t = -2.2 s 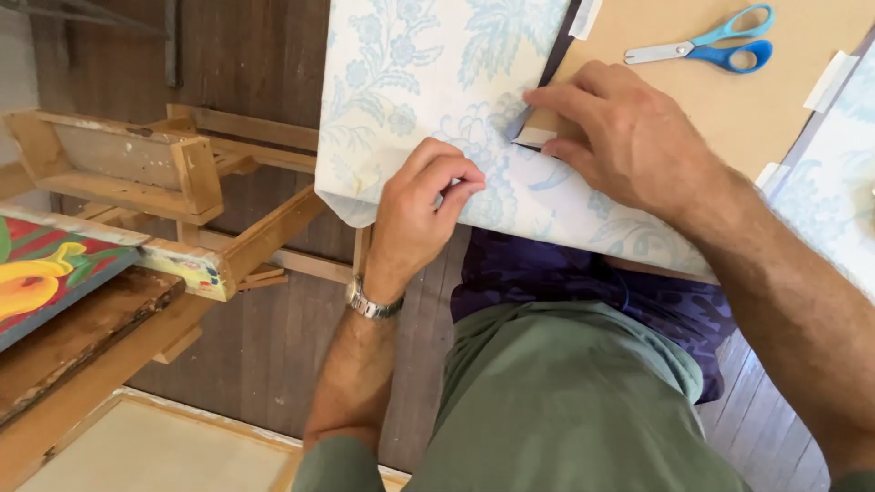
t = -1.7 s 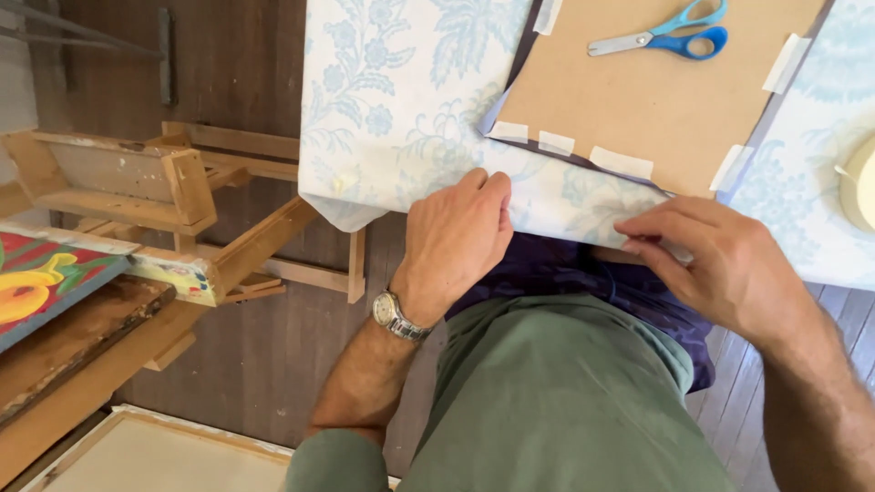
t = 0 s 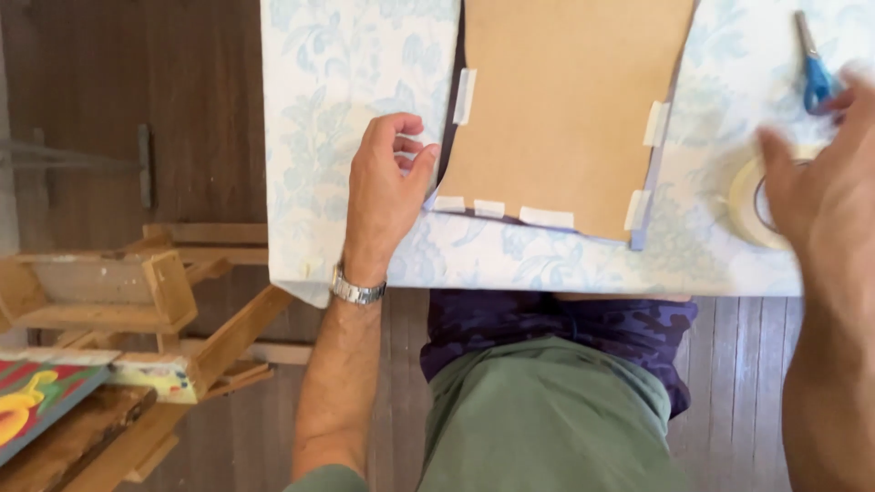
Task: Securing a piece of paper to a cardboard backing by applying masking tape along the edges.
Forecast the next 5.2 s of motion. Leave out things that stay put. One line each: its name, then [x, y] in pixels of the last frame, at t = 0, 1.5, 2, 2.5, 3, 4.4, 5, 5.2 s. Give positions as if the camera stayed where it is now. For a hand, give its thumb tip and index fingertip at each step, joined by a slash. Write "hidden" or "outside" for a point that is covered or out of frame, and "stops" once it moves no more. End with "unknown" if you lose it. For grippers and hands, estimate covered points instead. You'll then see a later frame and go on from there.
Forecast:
brown cardboard backing with paper: [561, 96] hidden [544, 78] stops
roll of masking tape: [772, 198] [772, 198] [772, 198] [772, 198] [772, 198] [772, 198] [772, 198] [754, 206]
left hand: [432, 149]/[421, 128] [520, 242]/[519, 228] [518, 225]/[471, 168] [525, 229]/[467, 168] [525, 222]/[470, 169] [517, 221]/[472, 170] [494, 211]/[494, 183] [648, 250]/[644, 204]

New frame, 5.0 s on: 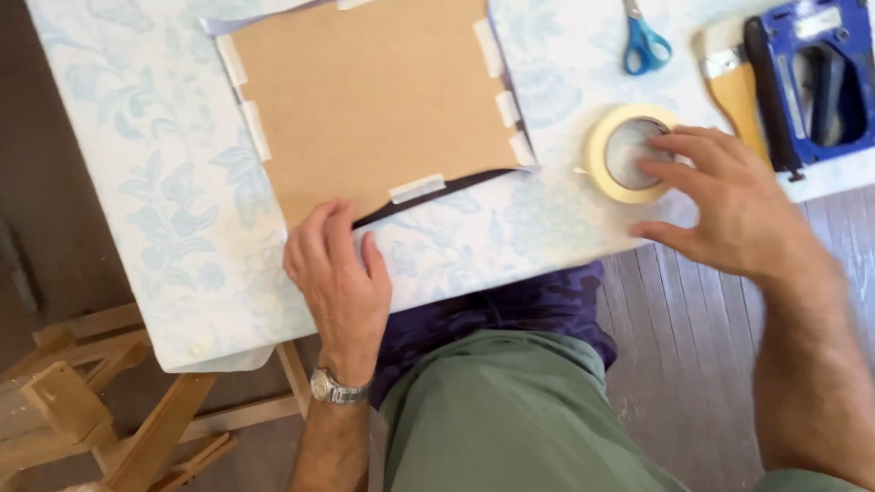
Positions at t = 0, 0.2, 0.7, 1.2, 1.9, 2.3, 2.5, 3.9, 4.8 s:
roll of masking tape: [634, 153] [623, 172] [618, 230] [624, 228] [701, 131] stops
short strip of masking tape: hidden hidden hidden hidden hidden [567, 161] [663, 104] [552, 104] [603, 100]
left hand: [372, 232]/[362, 206] [518, 241]/[503, 199] [570, 259]/[561, 268] [477, 212]/[478, 212] [518, 164]/[519, 134] [549, 170]/[533, 109] [527, 146]/[527, 121] [525, 182]/[519, 179] [527, 160]/[544, 178]
right hand: [632, 230]/[637, 162] [606, 225]/[613, 203] [587, 267]/[570, 240] [593, 278]/[567, 280] [565, 181]/[585, 154] [578, 160]/[592, 145] [637, 121]/[667, 100] [543, 177]/[567, 108] [597, 161]/[608, 111]

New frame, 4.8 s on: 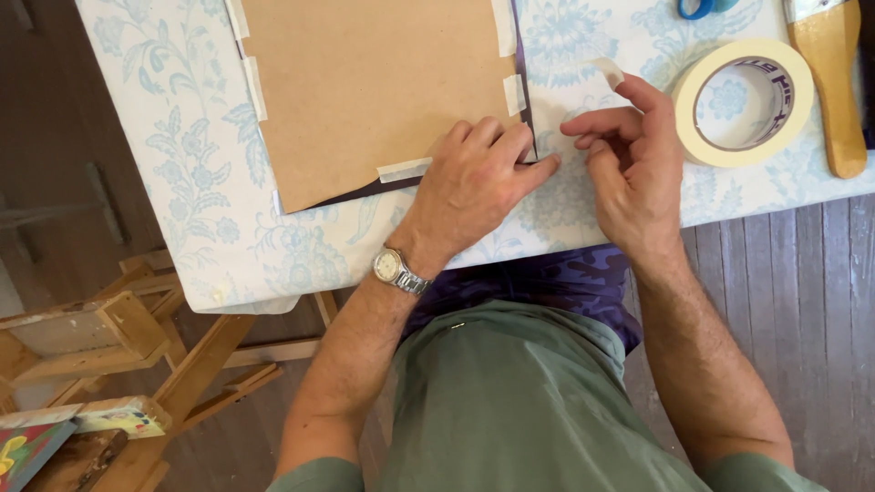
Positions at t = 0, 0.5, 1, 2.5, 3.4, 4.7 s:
short strip of masking tape: [608, 71] [586, 92] [543, 91] [563, 86] [570, 146] [545, 115]
left hand: [519, 143]/[538, 164] [529, 147]/[514, 165] [530, 162]/[509, 156] [537, 159]/[527, 157] [530, 142]/[511, 154] [522, 157]/[524, 164]
right hand: [602, 143]/[613, 86] [578, 140]/[599, 98] [541, 170]/[562, 97] [559, 155]/[577, 91] [570, 156]/[577, 146] [541, 157]/[545, 152]

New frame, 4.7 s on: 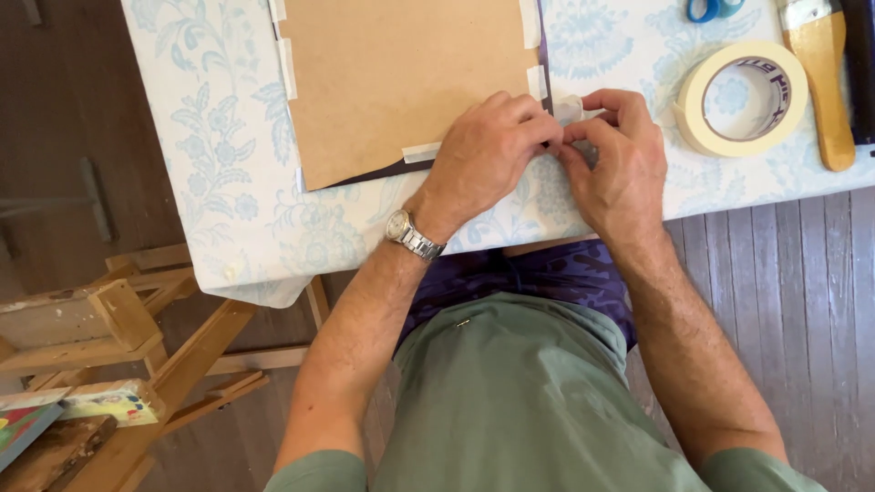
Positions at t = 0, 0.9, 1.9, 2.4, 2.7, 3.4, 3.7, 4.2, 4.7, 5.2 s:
short strip of masking tape: [569, 104] [497, 169] [478, 159] [488, 147] [491, 152] [484, 148] stops
left hand: [548, 140]/[551, 146] [494, 165]/[480, 143] [481, 152]/[466, 130] [462, 139]/[471, 117] [466, 146]/[471, 125] [460, 137]/[479, 121] [465, 125]/[477, 117] [474, 132]/[459, 106] [433, 120]/[446, 98] [439, 121]/[440, 87]
right hand: [562, 144]/[568, 138] [517, 187]/[540, 131] [498, 149]/[515, 148] [505, 124]/[519, 131] [500, 135]/[512, 128] [497, 132]/[521, 118] [495, 117]/[526, 113] [500, 138]/[537, 106] [484, 152]/[516, 109] [481, 164]/[505, 115]

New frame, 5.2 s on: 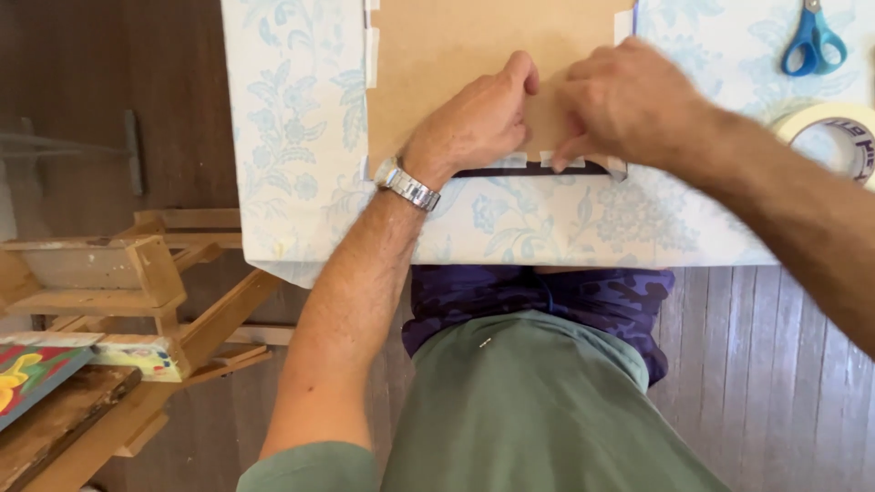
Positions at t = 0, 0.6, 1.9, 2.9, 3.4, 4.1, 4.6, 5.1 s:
roll of masking tape: [829, 150] [829, 150] [829, 150] [694, 202] [684, 230] [746, 173] stops
short strip of masking tape: hidden hidden hidden [645, 213] [620, 241] [559, 190] [533, 182] [510, 174]
left hand: [520, 132]/[529, 99] [526, 174]/[519, 156] [483, 215]/[472, 203] [640, 206]/[631, 209] [603, 222]/[606, 229] [539, 245]/[550, 198] [442, 198]/[413, 149] [442, 179]/[444, 166]
right hand: [553, 180]/[586, 136] outside [778, 206]/[827, 153] [654, 220]/[653, 205] [627, 266]/[624, 263] [576, 273]/[590, 224] [613, 221]/[628, 187] [531, 204]/[537, 182]

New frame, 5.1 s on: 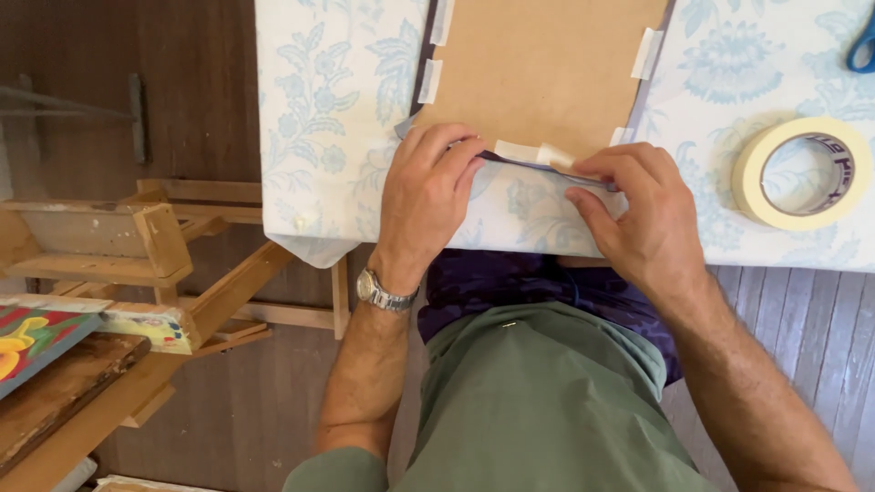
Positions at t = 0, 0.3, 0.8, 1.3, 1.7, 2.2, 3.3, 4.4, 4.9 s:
roll of masking tape: [803, 174] [803, 174] [803, 174] [803, 174] [803, 174] [803, 174] [803, 174] [803, 174] [734, 216]
short strip of masking tape: [554, 156] [504, 152] [491, 150] [489, 151] [490, 151] [496, 145] [479, 145] stops
left hand: [482, 157]/[485, 143] [505, 162]/[492, 130] [483, 148]/[470, 154] [479, 140]/[466, 146] [468, 135]/[463, 142] [463, 119]/[468, 133] [458, 113]/[453, 100] [462, 103]/[459, 96] [719, 231]/[715, 212]
right hand: [573, 189]/[582, 166] [522, 150]/[540, 156] [490, 148]/[528, 156] [491, 143]/[530, 158] [486, 143]/[530, 154] [498, 138]/[545, 151] [478, 148]/[512, 122] [760, 238]/[787, 194] [696, 269]/[726, 241]

